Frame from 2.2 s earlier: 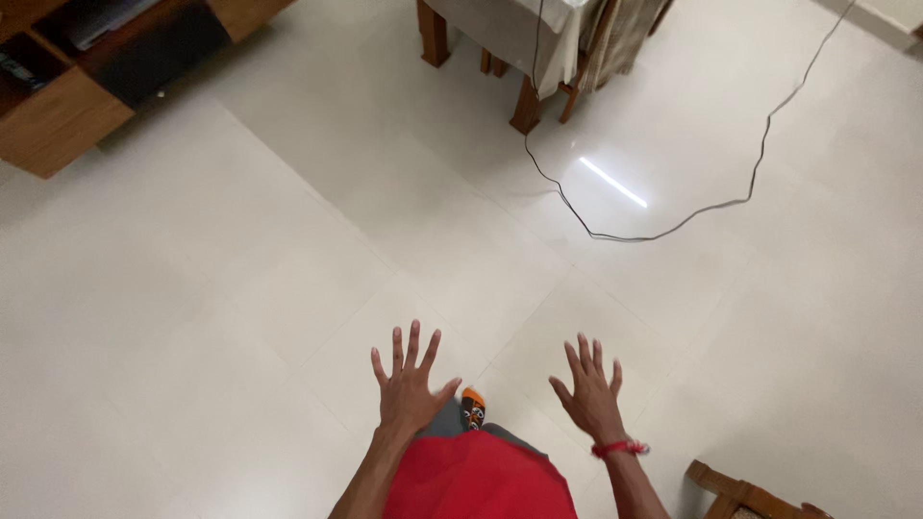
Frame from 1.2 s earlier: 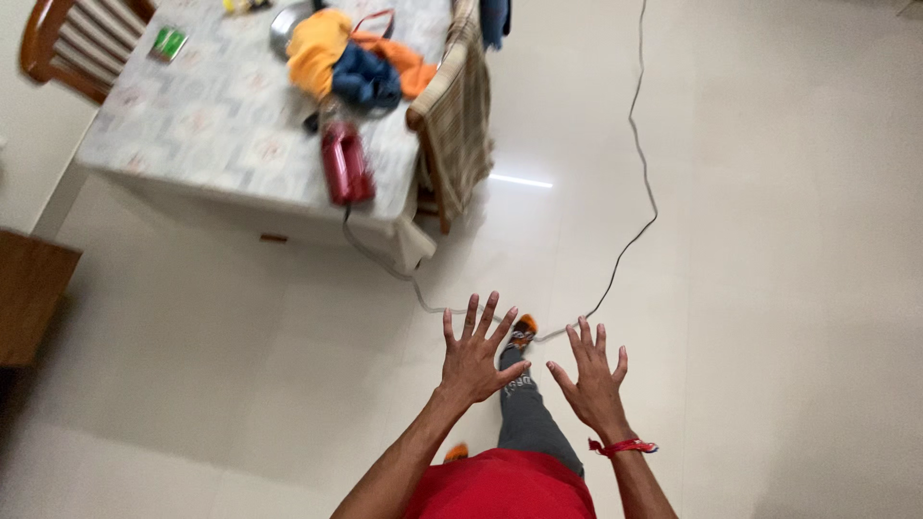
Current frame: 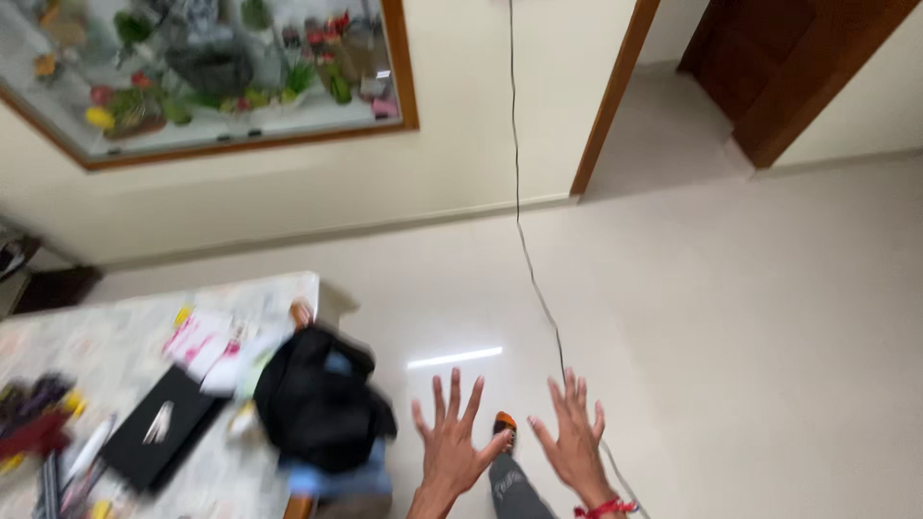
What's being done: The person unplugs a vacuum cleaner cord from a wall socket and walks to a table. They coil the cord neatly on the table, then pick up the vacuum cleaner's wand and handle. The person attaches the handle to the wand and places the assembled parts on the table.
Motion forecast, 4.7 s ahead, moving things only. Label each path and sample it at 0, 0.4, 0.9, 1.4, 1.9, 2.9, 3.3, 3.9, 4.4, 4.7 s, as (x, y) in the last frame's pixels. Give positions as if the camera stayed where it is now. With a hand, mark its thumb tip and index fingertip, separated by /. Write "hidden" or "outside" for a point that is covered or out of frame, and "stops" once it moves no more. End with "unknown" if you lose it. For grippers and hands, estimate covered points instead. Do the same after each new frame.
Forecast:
black power cord with plug: (525, 252) (525, 252) (525, 252) (525, 252) (525, 252) (498, 275) (567, 286) (587, 328) (674, 347) (701, 347)
left hand: (509, 437)/(478, 379) (480, 350)/(450, 306) (473, 278)/(445, 240) (458, 276)/(431, 250) (395, 274)/(442, 294) (502, 289)/(512, 292) (569, 297)/(584, 300) (589, 284)/(611, 291) (681, 303)/(704, 311) (691, 286)/(714, 290)
right hand: (531, 419)/(552, 375) (497, 338)/(511, 302) (497, 274)/(511, 244) (466, 265)/(476, 238) (461, 318)/(464, 285) (523, 260)/(530, 249) (631, 324)/(583, 345) (697, 367)/(617, 369) (743, 410)/(711, 416) (769, 448)/(768, 449)

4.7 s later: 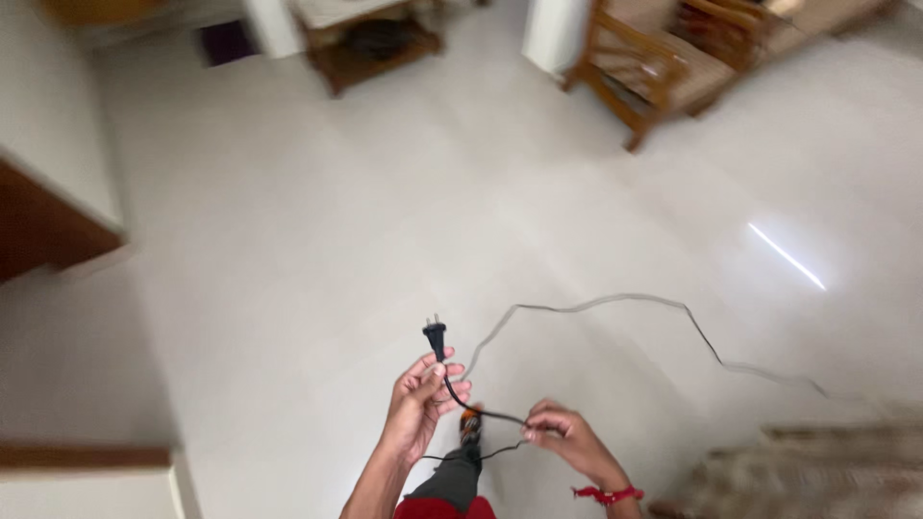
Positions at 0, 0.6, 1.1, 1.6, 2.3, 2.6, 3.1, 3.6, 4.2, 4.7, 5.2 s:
black power cord with plug: (469, 408) outside outside outside outside outside hidden hidden hidden hidden hidden
left hand: (439, 366)/(451, 352) outside outside outside outside unknown
right hand: (527, 436)/(524, 433) outside outside outside outside unknown

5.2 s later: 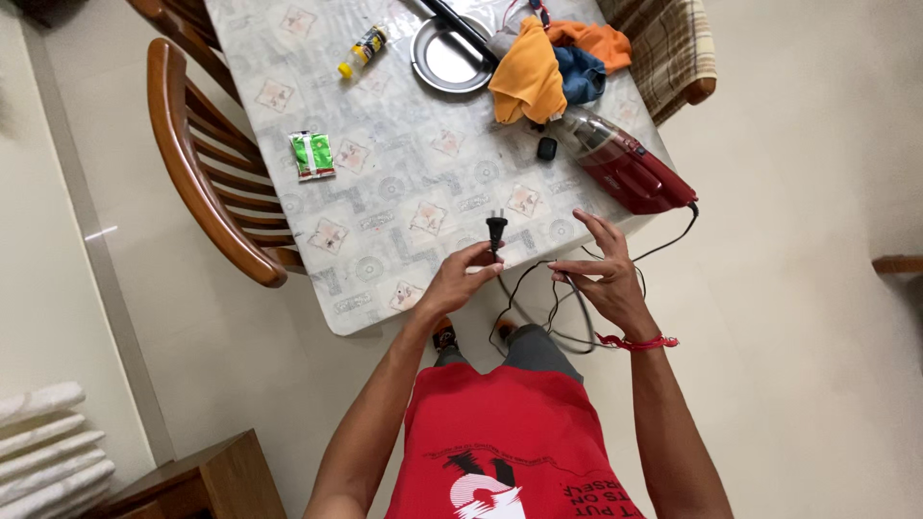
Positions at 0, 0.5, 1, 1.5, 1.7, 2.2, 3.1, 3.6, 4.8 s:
black power cord with plug: (531, 296) (554, 287) (513, 243) (536, 226) (532, 203) (431, 290) (511, 295) (528, 298) (516, 276)
left hand: (500, 269)/(500, 246) (533, 291)/(537, 283) (519, 252)/(515, 244) (547, 213)/(539, 201) (535, 178)/(531, 161) (437, 258)/(431, 241) (511, 300)/(506, 291) (522, 297)/(519, 296) (503, 276)/(511, 266)
right hand: (554, 282)/(551, 263) (567, 283)/(566, 254) (567, 272)/(571, 230) (537, 297)/(540, 272) (525, 295)/(527, 279) (502, 339)/(511, 334) (538, 252)/(530, 255) (551, 263)/(540, 274) (531, 312)/(547, 256)

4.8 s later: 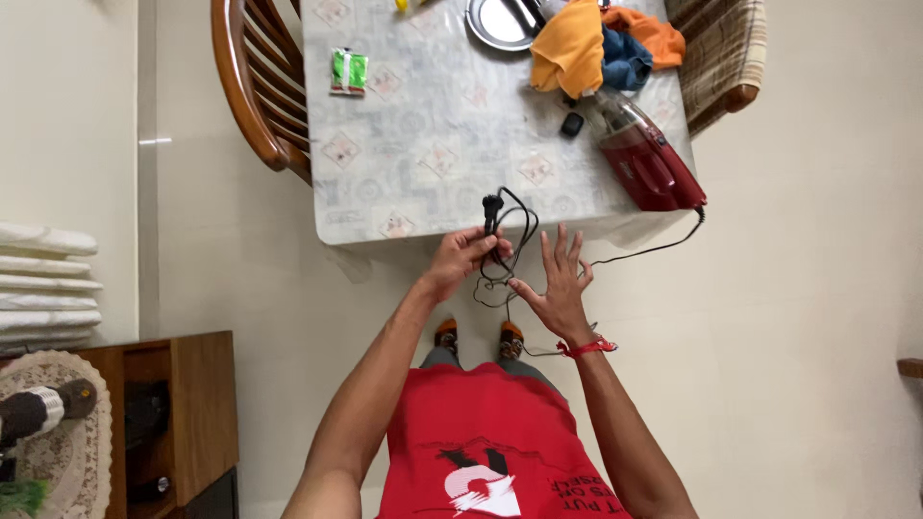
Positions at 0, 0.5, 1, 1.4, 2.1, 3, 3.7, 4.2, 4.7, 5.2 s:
black power cord with plug: (505, 242) (504, 233) (501, 226) (389, 195) (499, 234) (502, 216) (430, 215) (504, 240) (503, 229) (509, 221)
left hand: (491, 238)/(502, 232) (495, 221)/(501, 214) (506, 206)/(522, 190) (387, 165)/(404, 154) (508, 239)/(520, 234) (504, 201)/(520, 198) (444, 198)/(462, 200) (495, 226)/(509, 227) (495, 217)/(509, 210) (511, 220)/(515, 190)
right hand: (510, 283)/(541, 232) (510, 285)/(519, 269) (505, 273)/(510, 260) (545, 269)/(550, 267) (554, 229)/(563, 241) (516, 286)/(537, 235) (544, 281)/(557, 257) (537, 243)/(547, 241) (531, 255)/(536, 243) (520, 270)/(530, 239)

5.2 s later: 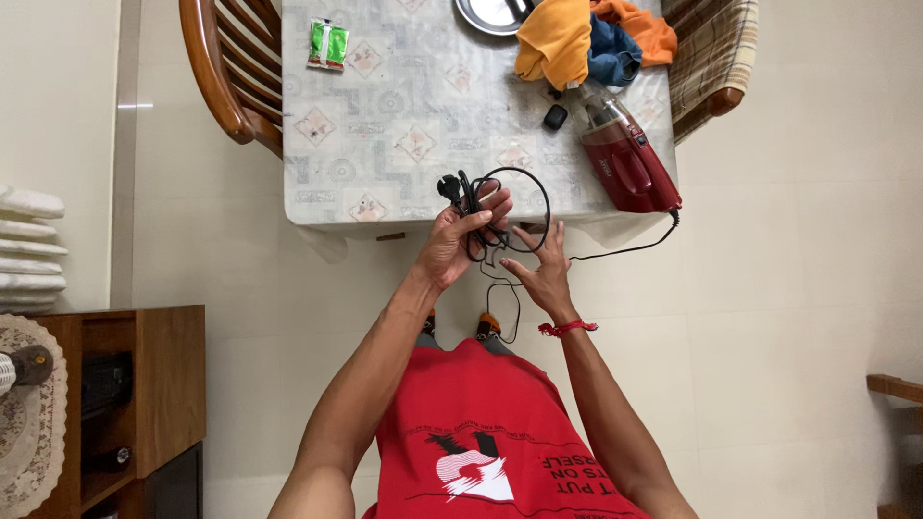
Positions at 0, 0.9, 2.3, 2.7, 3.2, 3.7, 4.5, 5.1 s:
black power cord with plug: (485, 216) (402, 202) (464, 192) (377, 184) (412, 211) (433, 233) (457, 218) (516, 250)
left hand: (486, 215)/(493, 184) (410, 204)/(413, 179) (451, 169)/(470, 164) (370, 157)/(390, 157) (413, 192)/(426, 197) (437, 224)/(448, 229) (469, 218)/(477, 215) (523, 265)/(534, 258)
right hand: (500, 264)/(512, 233) (537, 250)/(549, 255) (480, 288)/(481, 277) (507, 283)/(510, 277) (520, 246)/(533, 250) (540, 227)/(541, 218) (549, 280)/(531, 247) (549, 228)/(539, 221)

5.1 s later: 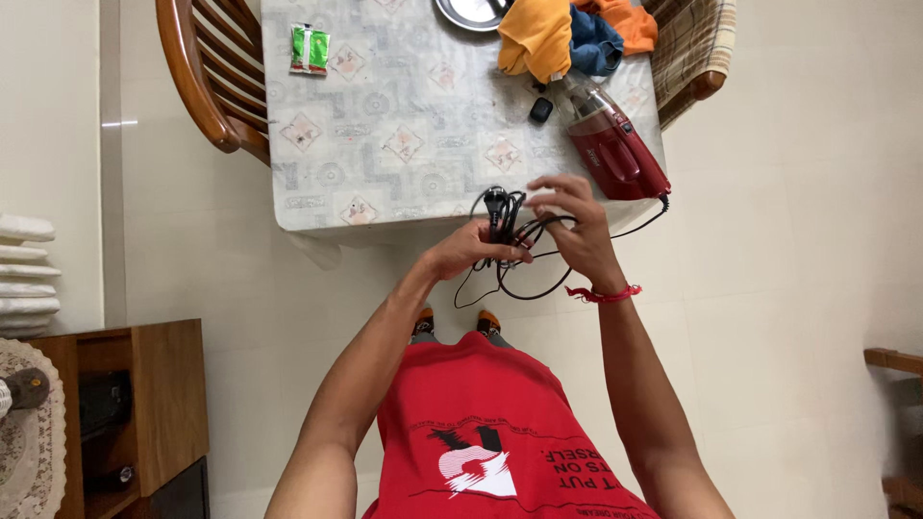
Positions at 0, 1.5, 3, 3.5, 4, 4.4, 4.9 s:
black power cord with plug: (508, 238) (473, 200) (460, 209) (474, 210) (513, 226) (510, 225) (485, 212)
left hand: (515, 253)/(526, 245) (482, 196)/(491, 178) (464, 208)/(471, 194) (478, 194)/(482, 183) (522, 222)/(524, 216) (524, 238)/(522, 225) (488, 211)/(497, 203)
right hand: (539, 214)/(529, 207) (491, 273)/(502, 227) (546, 219)/(543, 220) (584, 226)/(571, 230) (570, 206)/(546, 205) (559, 203)/(543, 203) (500, 272)/(540, 183)

